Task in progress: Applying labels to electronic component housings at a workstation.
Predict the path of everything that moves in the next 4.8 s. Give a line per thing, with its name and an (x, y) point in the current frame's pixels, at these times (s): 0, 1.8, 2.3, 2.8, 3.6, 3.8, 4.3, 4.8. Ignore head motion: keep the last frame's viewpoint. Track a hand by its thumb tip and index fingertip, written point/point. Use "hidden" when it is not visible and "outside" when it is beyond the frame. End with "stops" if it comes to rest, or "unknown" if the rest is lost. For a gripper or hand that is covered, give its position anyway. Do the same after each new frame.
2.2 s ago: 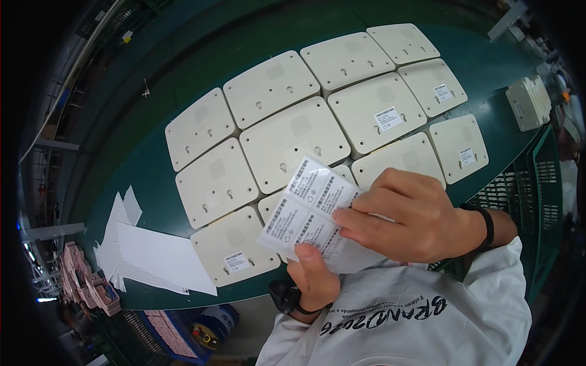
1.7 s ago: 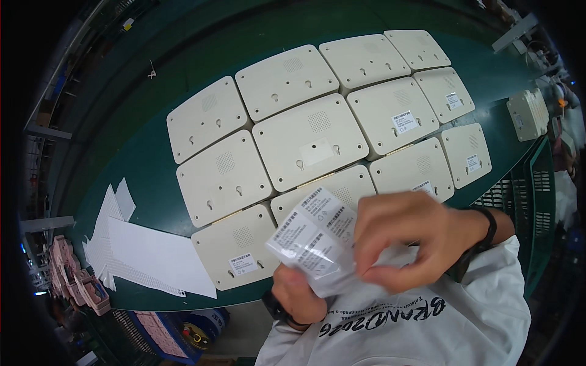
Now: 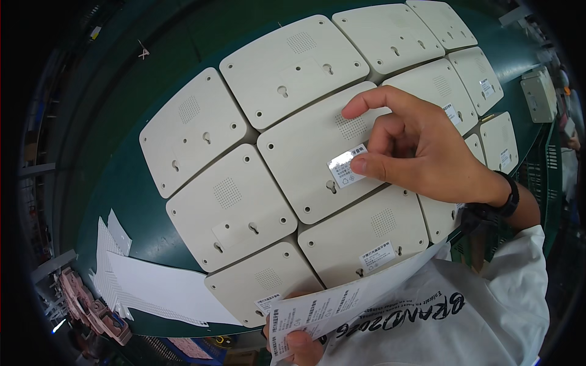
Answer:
label backing sheet: hidden hidden hidden (344, 294) (337, 288) (332, 309) (315, 307) (311, 324)
small white printed label: hidden hidden hidden (346, 290) (348, 276) (349, 289) (333, 299) (286, 270)
small white printed label: hidden hidden hidden hidden (314, 309) (316, 317) (302, 322) (273, 338)
right hand: (358, 168)/(346, 118) (360, 169)/(346, 126) (362, 169)/(348, 129) (366, 149)/(357, 116) (366, 176)/(358, 167) (364, 285)/(354, 282) (355, 281)/(343, 281) (342, 360)/(340, 349)

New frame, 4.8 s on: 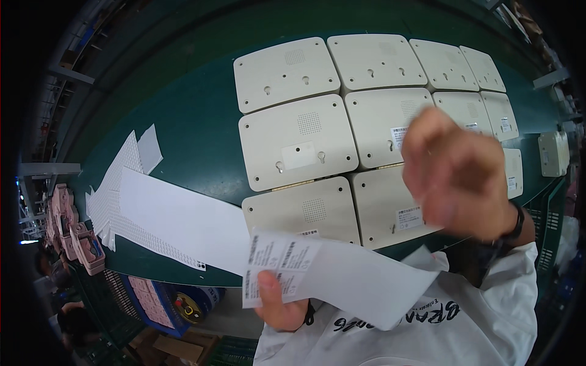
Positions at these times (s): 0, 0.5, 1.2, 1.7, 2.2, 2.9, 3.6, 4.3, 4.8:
label backing sheet: (334, 276) (291, 281) (303, 245) (305, 244) (305, 244) (305, 243) (304, 245) (318, 232) (353, 247)
small white printed label: (341, 200) (310, 161) (302, 157) (305, 160) (304, 160) (304, 160) (303, 159) (300, 144) (300, 144)
small white printed label: (289, 285) hidden hidden hidden hidden hidden hidden (319, 211) (339, 231)
left hand: (254, 280)/(261, 231) (275, 288)/(283, 267) (287, 221)/(292, 201) (286, 223)/(291, 202) unknown
right hand: (412, 248)/(414, 230) (312, 140)/(308, 134) (312, 155)/(307, 144) (316, 155)/(306, 136) unknown

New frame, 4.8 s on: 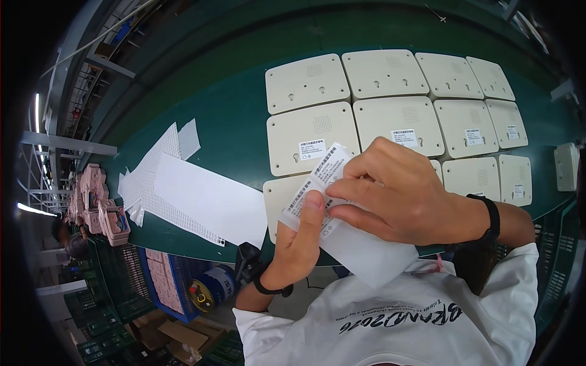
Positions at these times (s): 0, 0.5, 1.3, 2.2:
label backing sheet: (348, 224) (338, 217) (316, 188) hidden
small white printed label: (337, 209) (315, 200) (309, 89) (310, 94)
left hand: (307, 195)/(326, 177) (287, 194)/(311, 188) (295, 136)/(303, 124) unknown
right hand: (345, 216)/(339, 196) (335, 200)/(328, 187) (313, 84)/(320, 86) (314, 88)/(322, 89)

